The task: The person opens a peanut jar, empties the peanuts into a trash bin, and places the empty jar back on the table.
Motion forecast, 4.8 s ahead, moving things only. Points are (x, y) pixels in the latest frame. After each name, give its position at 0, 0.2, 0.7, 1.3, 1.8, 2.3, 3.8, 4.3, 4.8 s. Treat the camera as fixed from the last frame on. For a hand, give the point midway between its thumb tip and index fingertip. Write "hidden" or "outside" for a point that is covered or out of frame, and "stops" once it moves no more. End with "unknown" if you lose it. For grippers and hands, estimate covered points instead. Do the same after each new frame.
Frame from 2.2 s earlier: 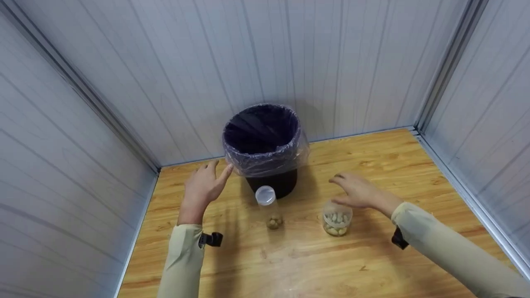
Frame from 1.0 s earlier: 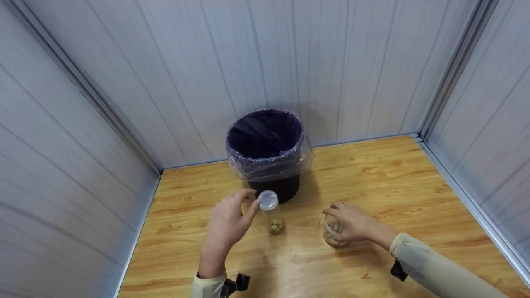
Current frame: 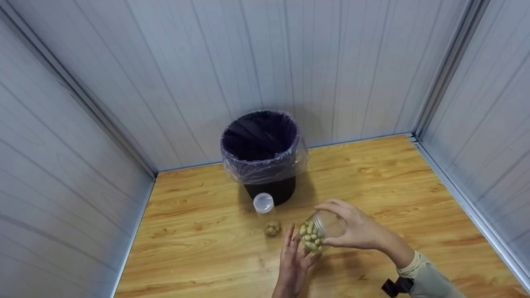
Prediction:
wide clear plastic jar: (317, 231) (318, 235) (316, 236) (312, 241) (310, 241) (308, 244) (309, 245) (307, 248) (311, 251)
large translucent lid: (330, 223) (333, 227) (329, 229) (326, 233) (323, 236) (322, 239) (360, 211) (389, 192) (391, 194)
left hand: (292, 230) (296, 228) (300, 229) (297, 236) (294, 237) (292, 240) (291, 240) (289, 242) (292, 245)
right hand: (316, 224) (318, 227) (323, 212) (321, 229) (321, 222) (312, 235) (351, 210) (382, 188) (384, 190)

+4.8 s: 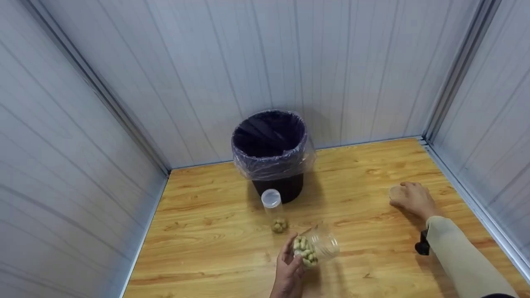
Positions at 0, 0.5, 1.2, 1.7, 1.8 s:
wide clear plastic jar: (316, 246) (314, 244) (312, 246) (282, 203) (274, 190)
left hand: (297, 240) (298, 238) (295, 240) (263, 206) (256, 193)
right hand: (391, 190) (363, 164) (295, 149) stops

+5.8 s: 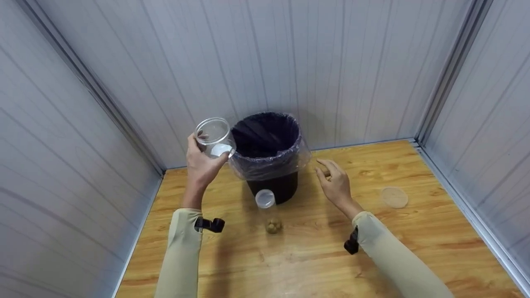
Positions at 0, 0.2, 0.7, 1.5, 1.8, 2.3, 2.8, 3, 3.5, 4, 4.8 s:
wide clear plastic jar: (215, 139) (210, 145) (204, 161) (218, 183) (225, 193) (231, 203) stops
left hand: (212, 140) (208, 147) (202, 164) (215, 185) (223, 195) (228, 204) (229, 207) (229, 208) (222, 221) (242, 232) (266, 244)
right hand: (313, 162) (314, 166) (320, 173) (328, 181) (330, 182) (331, 183) (340, 183) (340, 184) (329, 183) (286, 183) (251, 200)

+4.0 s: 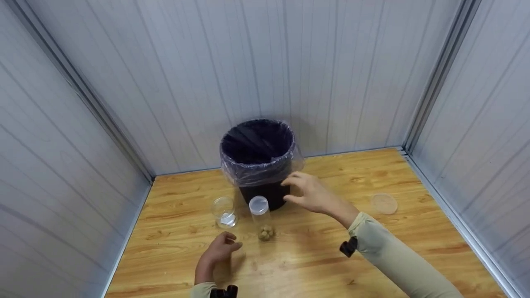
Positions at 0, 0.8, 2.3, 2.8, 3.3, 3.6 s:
tall narrow clear jar with peanuts: (263, 220) (262, 222) (290, 220) (318, 206) stops
small translucent lid: (258, 205) (257, 206) (299, 205) (338, 194) (346, 196) (344, 196)
left hand: (235, 239) (259, 251) (250, 225) (256, 223) (263, 210) (270, 207)
right hand: (280, 190) (245, 207) (291, 207) (326, 196) (336, 193) (335, 195)

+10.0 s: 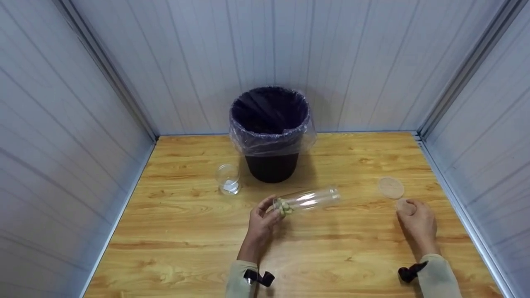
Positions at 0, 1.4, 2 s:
tall narrow clear jar with peanuts: (307, 200) (298, 201) (292, 201)
left hand: (276, 202) (267, 207) (262, 207)
right hand: (400, 203) (333, 143) (293, 126)

